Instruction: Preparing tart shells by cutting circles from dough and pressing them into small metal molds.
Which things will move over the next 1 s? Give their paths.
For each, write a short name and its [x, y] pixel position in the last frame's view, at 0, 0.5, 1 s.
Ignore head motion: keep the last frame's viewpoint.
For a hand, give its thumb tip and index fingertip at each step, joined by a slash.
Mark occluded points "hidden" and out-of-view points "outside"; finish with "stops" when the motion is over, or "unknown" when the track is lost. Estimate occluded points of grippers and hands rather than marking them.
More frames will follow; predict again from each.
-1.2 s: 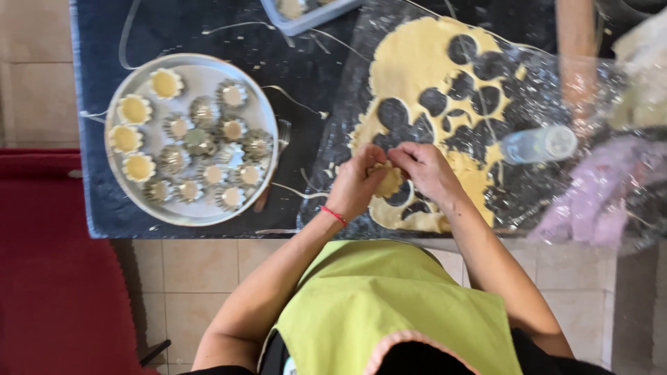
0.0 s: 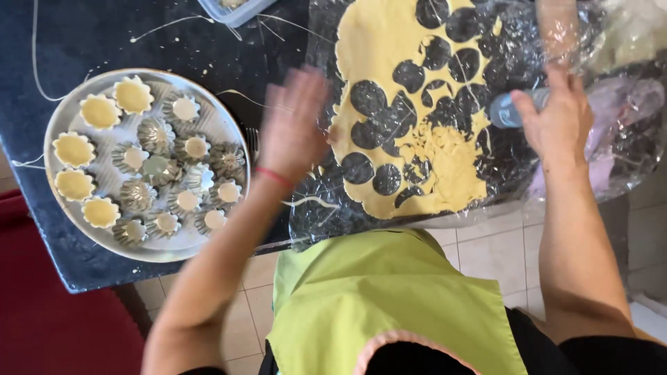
translucent blue plastic cup: [526, 108] [381, 52] [366, 48]
left hand: [336, 126]/[325, 76] [357, 158]/[342, 117] [367, 154]/[342, 106]
right hand: [516, 91]/[546, 65] [371, 63]/[379, 33] [354, 44]/[367, 29]

